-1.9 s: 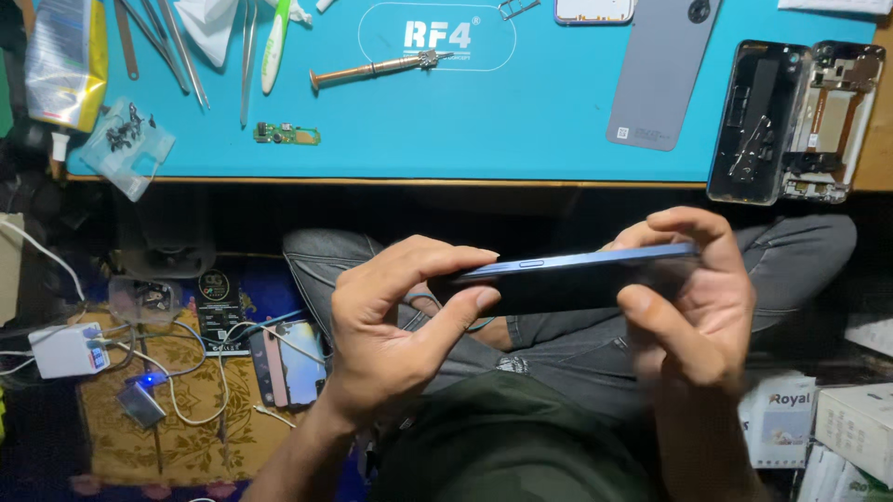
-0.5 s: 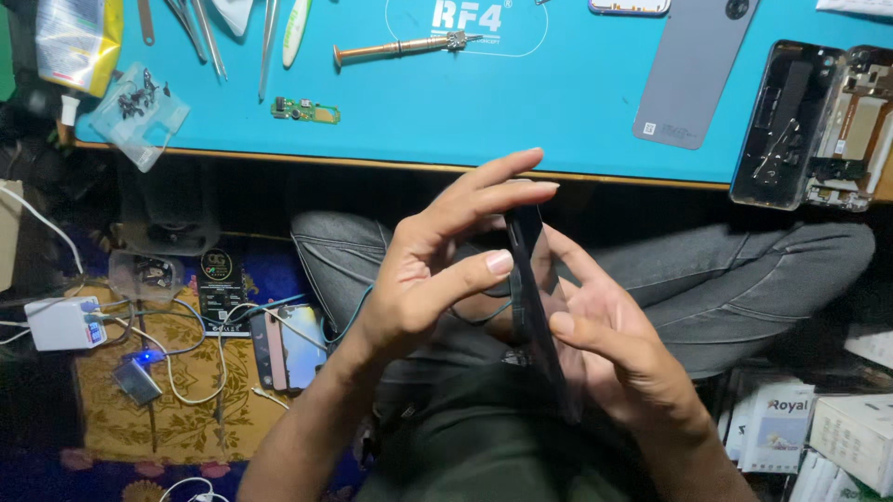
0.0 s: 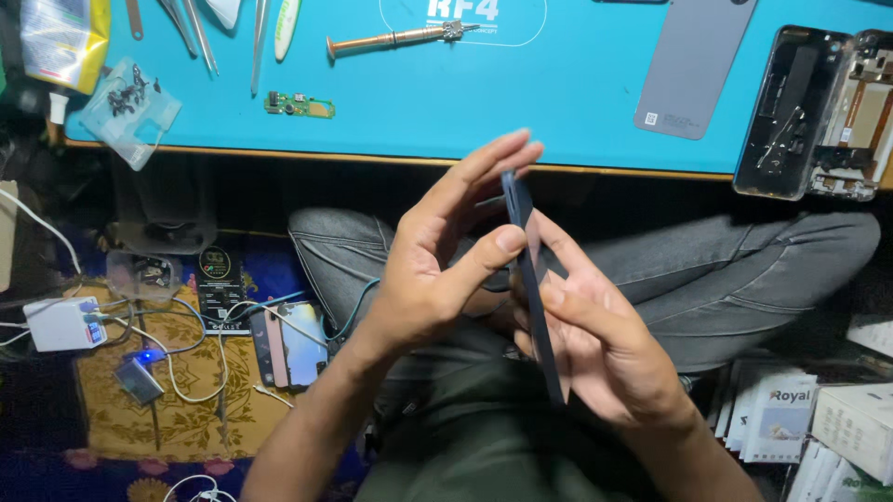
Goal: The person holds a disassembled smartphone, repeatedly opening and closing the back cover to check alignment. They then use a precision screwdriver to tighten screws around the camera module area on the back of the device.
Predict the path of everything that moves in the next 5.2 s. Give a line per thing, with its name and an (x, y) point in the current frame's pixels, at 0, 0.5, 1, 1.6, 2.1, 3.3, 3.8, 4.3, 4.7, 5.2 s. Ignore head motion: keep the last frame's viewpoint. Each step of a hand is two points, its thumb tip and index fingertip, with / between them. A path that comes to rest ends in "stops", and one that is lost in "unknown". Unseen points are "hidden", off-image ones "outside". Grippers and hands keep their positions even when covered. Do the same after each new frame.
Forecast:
dark blue smartphone without back cover: (533, 286) (545, 229) (507, 233) (553, 202) (530, 214) (526, 214) (626, 256) (635, 219) (678, 170) (682, 182)
copper precision screwdriver: (399, 38) (399, 38) (399, 38) (399, 38) (399, 38) (399, 38) (399, 38) (430, 36) (495, 202) (515, 226)
left hand: (517, 232)/(521, 138) (546, 339)/(537, 269) (488, 314)/(482, 290) (531, 366)/(474, 254) (557, 269)/(497, 158) (561, 257)/(494, 168) (488, 165)/(492, 136) (426, 47)/(426, 40) (509, 204)/(496, 192) (532, 230)/(521, 218)
right hand: (540, 285)/(518, 207) (562, 233)/(532, 186) (551, 256)/(529, 195) (566, 261)/(555, 205) (536, 316)/(547, 229) (542, 320)/(535, 285) (688, 222)/(574, 214) (716, 173)/(569, 168) (576, 195)/(597, 128) (570, 202)/(597, 141)

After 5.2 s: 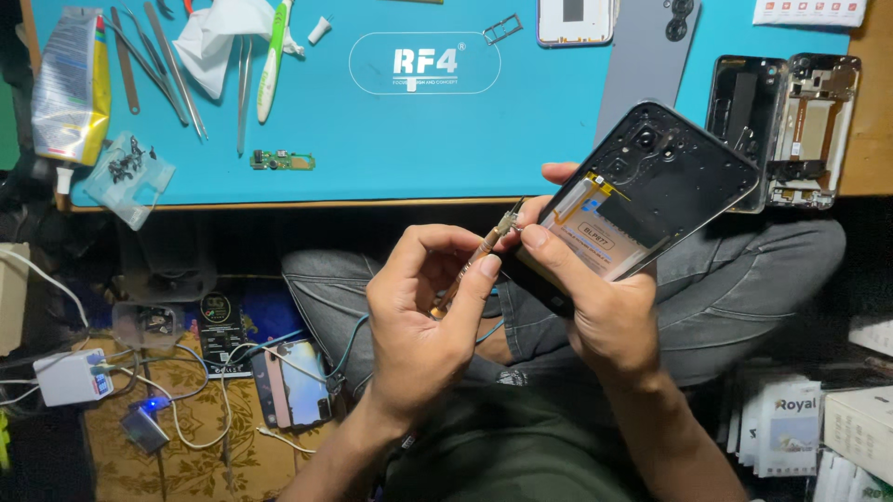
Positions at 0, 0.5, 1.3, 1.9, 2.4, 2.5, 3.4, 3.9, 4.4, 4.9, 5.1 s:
dark blue smartphone without back cover: (628, 206) (649, 206) (644, 210) (611, 249) (605, 253) (603, 253) (597, 255) (601, 253) (608, 254) (609, 253) (629, 257)
copper precision screwdriver: (477, 257) (485, 278) (487, 282) (495, 278) (497, 278) (496, 278) (503, 269) (517, 267) (527, 267) (513, 279) (524, 271)
left hand: (494, 260)/(483, 249) (479, 284)/(490, 280) (483, 284)/(494, 286) (490, 283)/(503, 264) (492, 281)/(506, 263) (494, 282)/(504, 265) (498, 272)/(510, 262) (517, 272)/(519, 267) (514, 271)/(520, 281) (541, 283)/(510, 235) (514, 273)/(526, 283)
right hand: (528, 231)/(549, 174) (551, 231)/(574, 166) (552, 236)/(567, 171) (564, 265)/(561, 189) (559, 267)/(557, 194) (556, 265)/(555, 194) (552, 266)/(549, 202) (555, 265)/(553, 200) (562, 265)/(555, 205) (563, 267)/(559, 204) (572, 266)/(561, 210)

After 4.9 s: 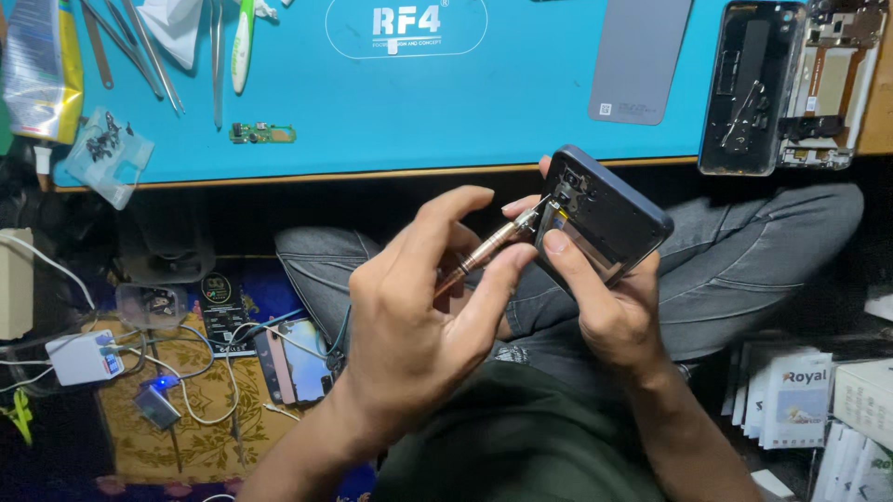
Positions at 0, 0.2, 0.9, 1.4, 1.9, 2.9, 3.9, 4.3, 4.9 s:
dark blue smartphone without back cover: (600, 220) (621, 224) (621, 224) (615, 228) (622, 227) (635, 221) (583, 226) (571, 239) (567, 229)
copper precision screwdriver: (488, 247) (501, 239) (482, 266) (483, 268) (477, 267) (472, 287) (476, 273) (513, 279) (513, 273)
left hand: (524, 252)/(490, 202) (494, 242)/(508, 253) (491, 267)/(499, 260) (485, 269)/(499, 264) (482, 270)/(493, 266) (476, 288)/(482, 285) (475, 285)/(478, 254) (503, 291)/(512, 268) (502, 284)/(506, 267)
right hand: (551, 236)/(548, 169) (560, 235)/(550, 177) (534, 247)/(550, 194) (530, 262)/(546, 201) (532, 254)/(545, 200) (545, 249)/(555, 194) (549, 233)/(498, 209) (549, 239)/(494, 221) (545, 235)/(514, 213)

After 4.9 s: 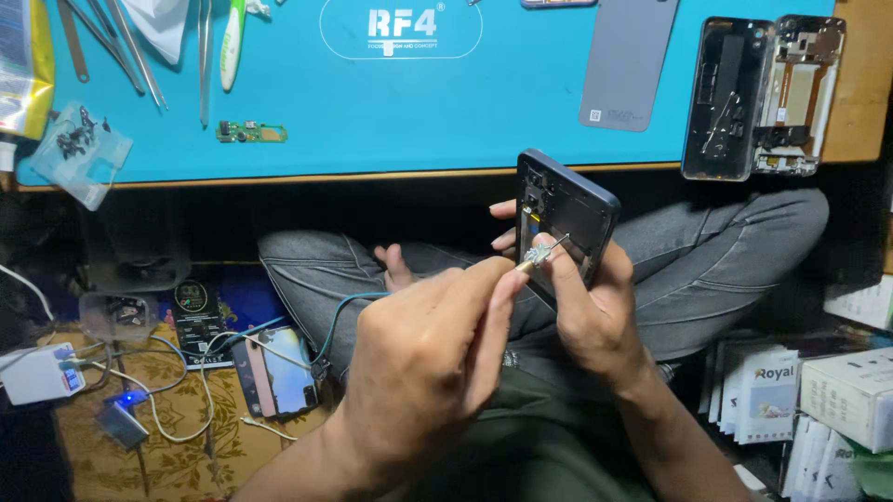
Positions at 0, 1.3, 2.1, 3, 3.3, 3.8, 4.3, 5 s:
dark blue smartphone without back cover: (564, 230) (577, 210) (561, 206) (598, 227) (596, 229) (590, 226) (603, 227) (538, 254)
copper precision screwdriver: (518, 272) (526, 259) (513, 248) (472, 261) (470, 262) (464, 285) (467, 285) (497, 268)
left hand: (507, 283)/(511, 267) (552, 272)/(524, 193) (507, 259)/(510, 256) (470, 267)/(477, 256) (471, 270)/(471, 253) (457, 290)/(469, 284) (459, 288)/(468, 282) (484, 285)/(493, 260)
right hand: (543, 236)/(510, 215) (557, 221)/(528, 214) (544, 219)/(511, 207) (520, 246)/(544, 175) (514, 240)/(540, 177) (531, 239)/(540, 174) (528, 239)/(540, 175) (518, 263)/(507, 189)

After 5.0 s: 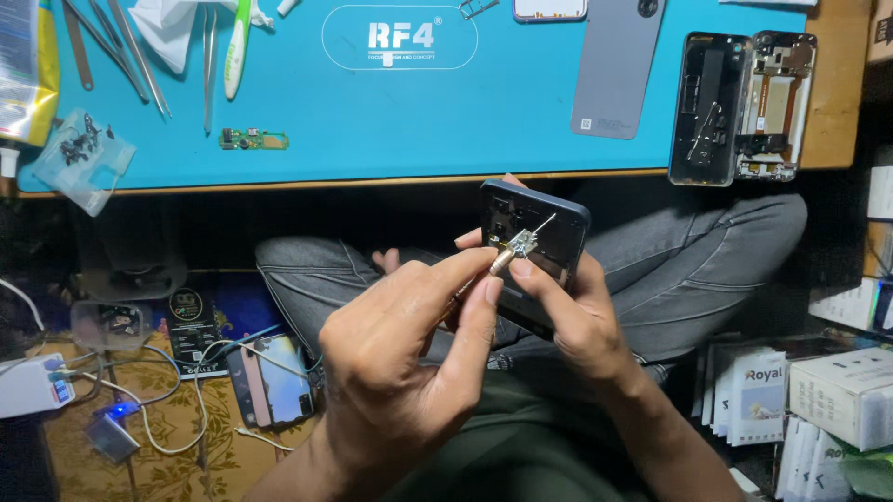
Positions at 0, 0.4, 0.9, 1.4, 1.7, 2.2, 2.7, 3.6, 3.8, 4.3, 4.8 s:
dark blue smartphone without back cover: (534, 254) (536, 248) (532, 248) (530, 251) (530, 247) (534, 247) (583, 222) (604, 214) (606, 212) (608, 220) (568, 244)
copper precision screwdriver: (498, 264) (501, 260) (490, 257) (476, 266) (471, 261) (475, 257) (476, 240) (497, 256) (484, 269) (473, 279) (469, 266)
left hand: (485, 280)/(494, 256) (493, 279)/(495, 254) (477, 271)/(490, 278) (498, 274)/(473, 215) (505, 271)/(456, 199) (489, 260)/(491, 246) (471, 244)/(487, 235) (494, 268)/(493, 245) (480, 275)/(485, 263) (473, 286)/(475, 272) (465, 273)/(474, 259)
right hand: (515, 263)/(504, 192) (517, 261)/(514, 186) (517, 261)/(518, 184) (516, 266)/(523, 186) (514, 260)/(521, 181) (521, 261)/(526, 184) (528, 237)/(525, 185) (536, 242)/(536, 162) (540, 230)/(555, 155) (538, 241)/(561, 161) (549, 236)/(519, 182)

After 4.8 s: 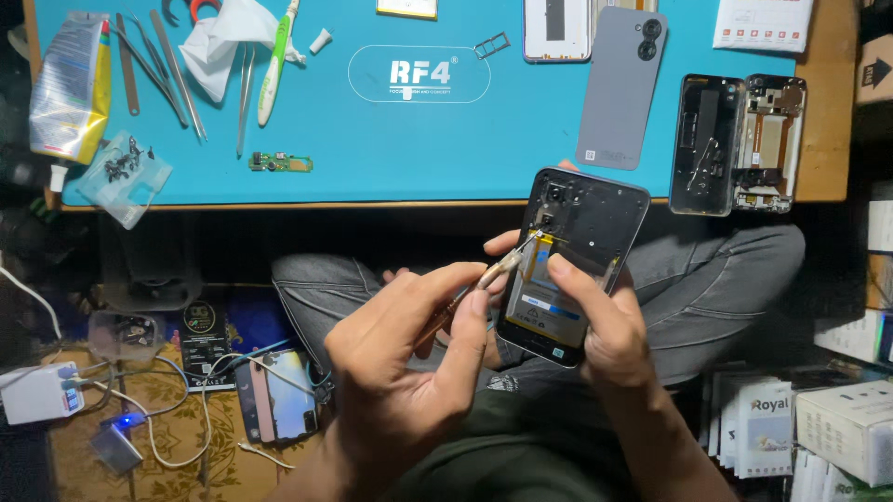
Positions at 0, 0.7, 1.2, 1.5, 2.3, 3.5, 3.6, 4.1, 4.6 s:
dark blue smartphone without back cover: (573, 266) (562, 269) (562, 258) (563, 249) (543, 178) (607, 191) (610, 197) (612, 222) (615, 226)
copper precision screwdriver: (483, 283) (504, 260) (504, 247) (499, 236) (482, 137) (492, 223) (492, 233) (473, 270) (472, 289)
left hand: (478, 289)/(487, 276) (498, 272)/(509, 247) (501, 258)/(501, 253) (509, 245)/(504, 234) (488, 149)/(486, 136) (494, 231)/(493, 216) (492, 242)/(491, 224) (468, 280)/(474, 265) (468, 297)/(478, 288)
right hand: (556, 258)/(528, 208) (540, 275)/(542, 207) (542, 268)/(545, 194) (543, 257)/(545, 187) (524, 186)/(507, 160) (540, 211)/(554, 135) (542, 215)/(554, 142) (533, 234)/(549, 167) (539, 238)/(557, 164)

